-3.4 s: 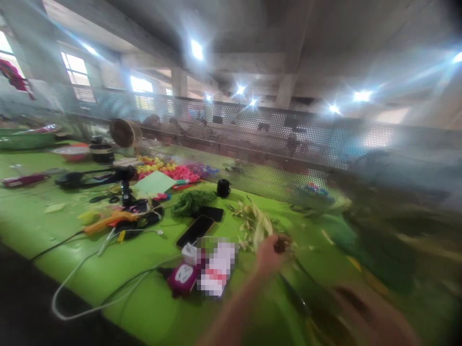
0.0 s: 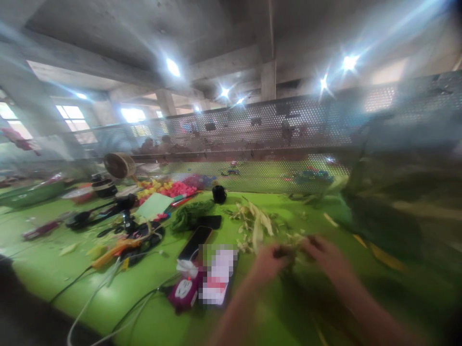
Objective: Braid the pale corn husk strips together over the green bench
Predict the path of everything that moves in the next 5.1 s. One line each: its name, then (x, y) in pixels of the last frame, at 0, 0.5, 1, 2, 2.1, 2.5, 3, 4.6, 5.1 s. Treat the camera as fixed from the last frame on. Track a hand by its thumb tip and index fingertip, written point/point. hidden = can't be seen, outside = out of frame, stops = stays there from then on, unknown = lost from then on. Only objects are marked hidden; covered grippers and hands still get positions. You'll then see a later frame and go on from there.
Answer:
left hand: (297, 261)/(294, 258) (288, 254)/(288, 253) (286, 254)/(285, 256) (292, 251)/(289, 250) (293, 253)/(288, 251) (290, 254)/(285, 254) unknown
right hand: (301, 242)/(300, 245) (294, 251)/(294, 254) (298, 257)/(297, 260) (293, 257)/(291, 260) (293, 257)/(292, 261) (304, 248)/(304, 253) (297, 249)/(296, 249) (299, 252)/(292, 253) (296, 253)/(294, 257)

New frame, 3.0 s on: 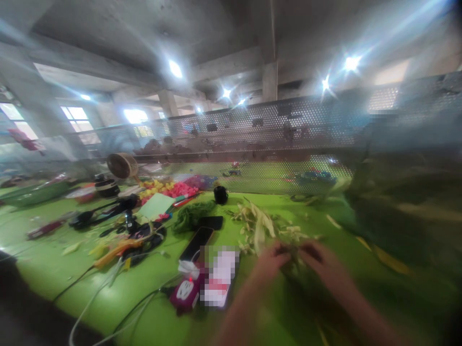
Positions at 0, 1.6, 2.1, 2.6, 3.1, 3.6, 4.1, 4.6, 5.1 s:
right hand: (300, 251)/(299, 252) (301, 255)/(295, 255) (299, 255)/(297, 260) (302, 250)/(301, 248) (293, 262)/(290, 265) (304, 249)/(303, 248) (302, 249)/(301, 254) (307, 247)/(304, 252) (302, 249)/(304, 253)

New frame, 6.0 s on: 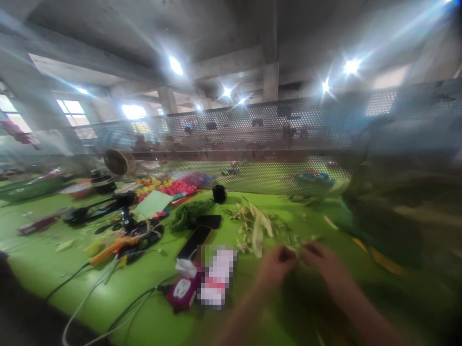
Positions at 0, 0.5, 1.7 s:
bunch of pale corn husk strips: (298, 257) (295, 254) (288, 248)
left hand: (298, 262)/(294, 260) (295, 253)/(292, 249) (284, 241)/(284, 246)
right hand: (301, 250)/(301, 252) (300, 250)/(298, 251) (292, 258)/(294, 264)

